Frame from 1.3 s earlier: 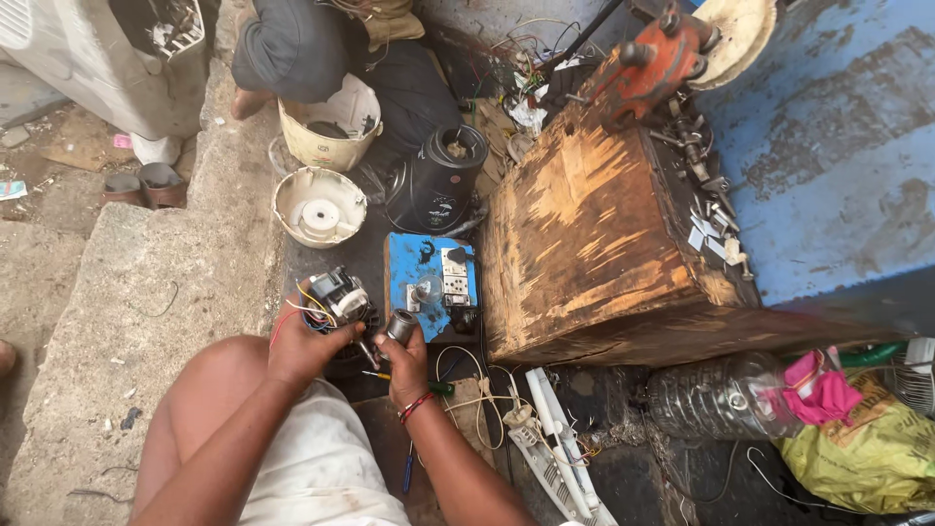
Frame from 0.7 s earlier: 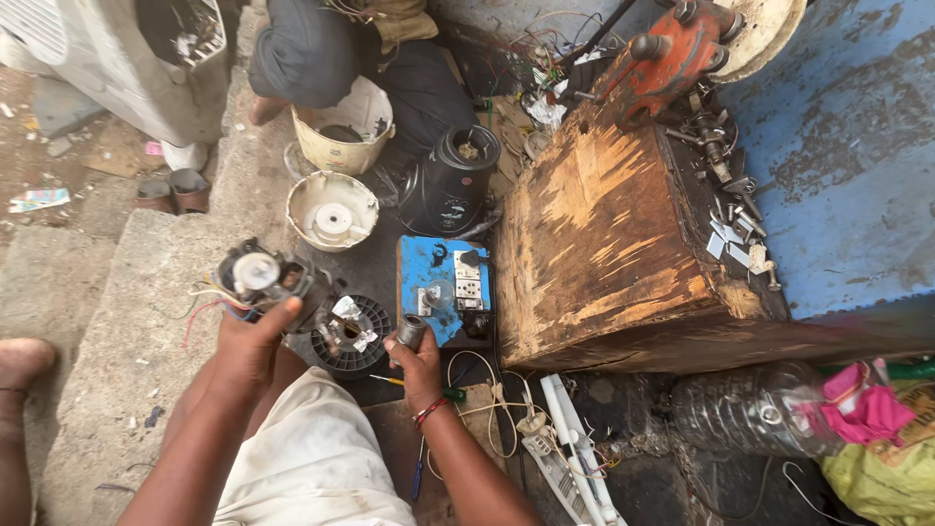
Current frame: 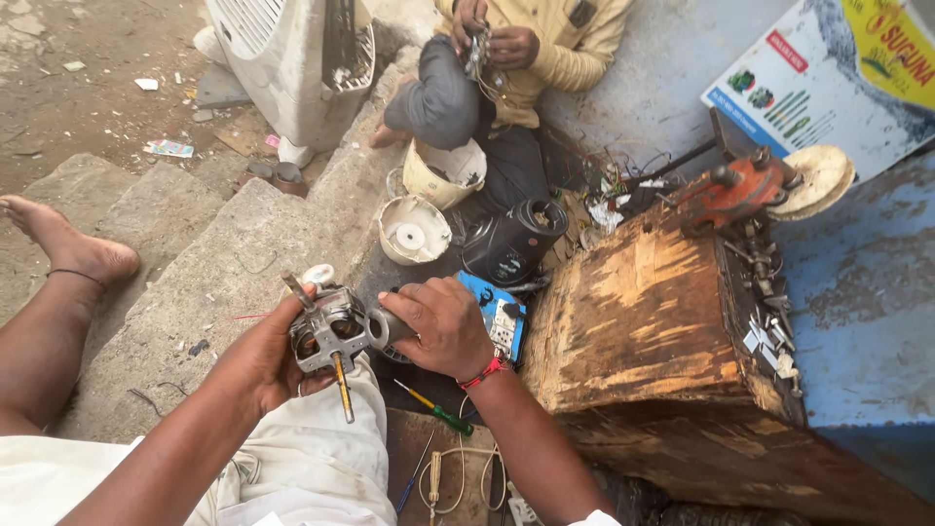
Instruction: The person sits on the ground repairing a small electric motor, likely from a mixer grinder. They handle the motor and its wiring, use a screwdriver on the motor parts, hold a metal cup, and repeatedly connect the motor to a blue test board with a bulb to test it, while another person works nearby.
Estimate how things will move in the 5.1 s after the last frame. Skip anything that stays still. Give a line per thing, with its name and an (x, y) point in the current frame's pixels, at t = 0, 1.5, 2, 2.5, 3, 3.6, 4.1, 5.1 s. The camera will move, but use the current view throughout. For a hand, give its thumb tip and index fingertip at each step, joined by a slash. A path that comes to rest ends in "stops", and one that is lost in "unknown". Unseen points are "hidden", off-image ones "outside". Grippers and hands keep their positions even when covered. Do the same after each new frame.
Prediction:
small electric motor with wires: (327, 330) (390, 323) (390, 325) (383, 321) (350, 274) (321, 276) (337, 291) (365, 305)
hollow metal cylinder: (384, 329) (434, 291) (442, 294) (476, 283) (487, 301) (438, 314) (412, 303) (431, 305)
left hand: (306, 288)/(332, 308) (376, 282)/(396, 324) (378, 287)/(400, 327) (371, 288)/(395, 316) (332, 271)/(351, 267) (278, 260)/(310, 250) (275, 250)/(346, 262) (315, 264)/(374, 281)
right hand: (394, 337)/(383, 295) (436, 278)/(436, 264) (441, 284)/(444, 265) (457, 282)/(470, 259) (463, 313)/(470, 297) (423, 327)/(431, 306) (410, 299)/(423, 272) (434, 295)/(442, 280)

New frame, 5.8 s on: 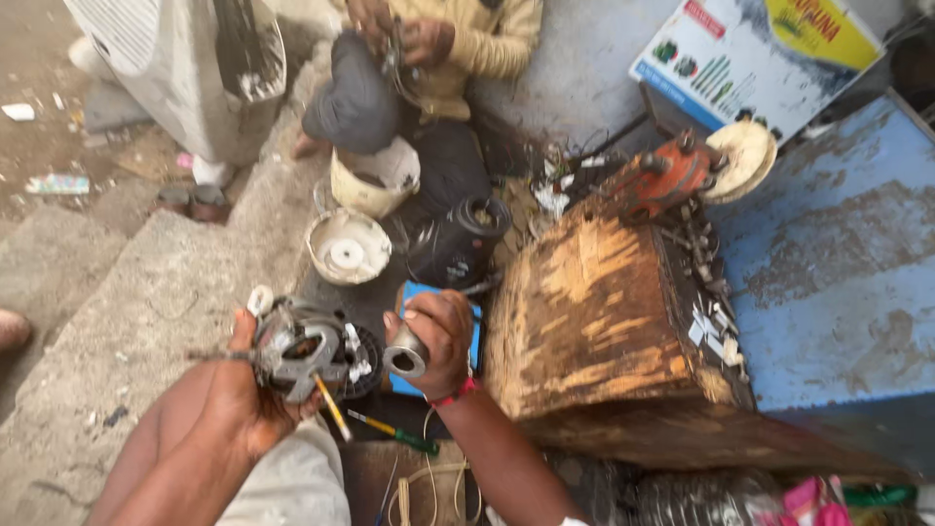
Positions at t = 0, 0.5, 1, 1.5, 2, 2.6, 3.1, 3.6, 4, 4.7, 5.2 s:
small electric motor with wires: (297, 354) (291, 345) (296, 351) (286, 310) (301, 266) (268, 279) (214, 310) (162, 339) (165, 321) (252, 321) (321, 299)
hollow metal cylinder: (406, 355) (391, 349) (379, 344) (399, 360) (347, 366) (404, 393) outside outside stops
small blue screwdriver: (380, 519) (380, 519) (380, 519) (380, 519) (380, 519) (380, 519) (380, 519) (375, 518) (439, 381) hidden hidden
left hand: (239, 310)/(310, 320) (230, 311)/(305, 319) (235, 313)/(304, 322) (220, 289)/(289, 283) (237, 256)/(296, 237) (189, 270)/(250, 243) unknown
right hand: (373, 328)/(388, 311) (377, 326)/(389, 314) (382, 327)/(387, 311) (367, 374)/(384, 349) (333, 372)/(336, 348) (397, 401)/(396, 384) outside outside (431, 388)/(436, 392) (474, 242)/(472, 242) (477, 437)/(480, 424)

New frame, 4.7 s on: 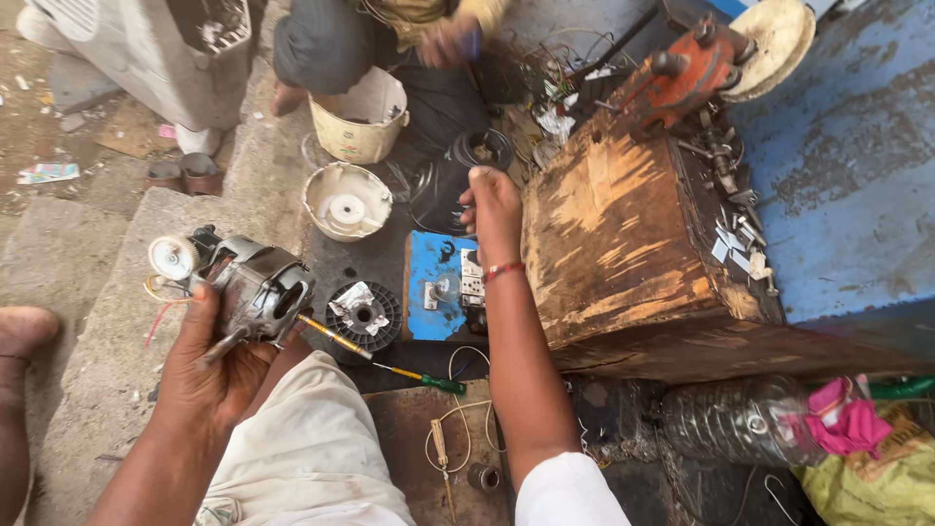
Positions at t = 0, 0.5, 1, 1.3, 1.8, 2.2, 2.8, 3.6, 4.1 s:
small electric motor with wires: (254, 288) (324, 257) (367, 289) (370, 296) (383, 308) (380, 306) (373, 302) stops
white test lead wire with probes: (465, 408) (465, 408) (481, 410) (481, 410) (470, 402) (465, 415) (465, 415) (474, 399) (481, 386)
left hand: (200, 287)/(240, 262) (353, 282)/(310, 248) (388, 324)/(346, 276) (391, 329)/(348, 280) (398, 337)/(357, 284) (399, 332)/(358, 277) (396, 332)/(337, 262) (344, 326)/(270, 272) (374, 331)/(356, 259)
right hand: (475, 177)/(473, 178) (500, 371)/(502, 359) (502, 418)/(504, 405) (494, 419)/(496, 407) (473, 399)/(476, 380) (396, 330)/(399, 281) (393, 328)/(387, 283) (460, 398)/(460, 377) (445, 398)/(439, 389)

